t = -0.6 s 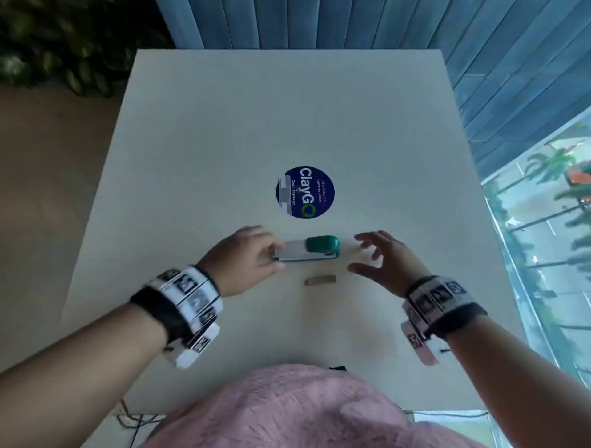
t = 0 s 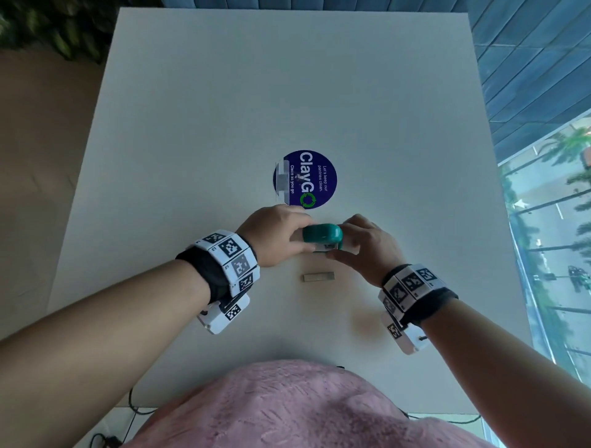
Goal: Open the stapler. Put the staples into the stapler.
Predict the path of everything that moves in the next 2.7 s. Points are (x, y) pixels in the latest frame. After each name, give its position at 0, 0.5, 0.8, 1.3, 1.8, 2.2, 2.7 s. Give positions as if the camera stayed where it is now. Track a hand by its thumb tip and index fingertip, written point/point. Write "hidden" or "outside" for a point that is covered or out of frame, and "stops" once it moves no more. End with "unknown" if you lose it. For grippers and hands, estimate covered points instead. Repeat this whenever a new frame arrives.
green and white stapler: (312, 237) (280, 241) (275, 241) stops
left hand: (315, 249)/(316, 231) (243, 247)/(238, 231) (236, 251)/(234, 237) (235, 252)/(234, 236) (234, 252)/(236, 236) (235, 253)/(236, 235) (228, 256)/(230, 230)
right hand: (327, 254)/(328, 235) (327, 254)/(326, 235) (328, 255)/(328, 233) (321, 287)/(314, 275) (321, 244)/(320, 241) (319, 244)/(316, 243) (330, 260)/(333, 232)

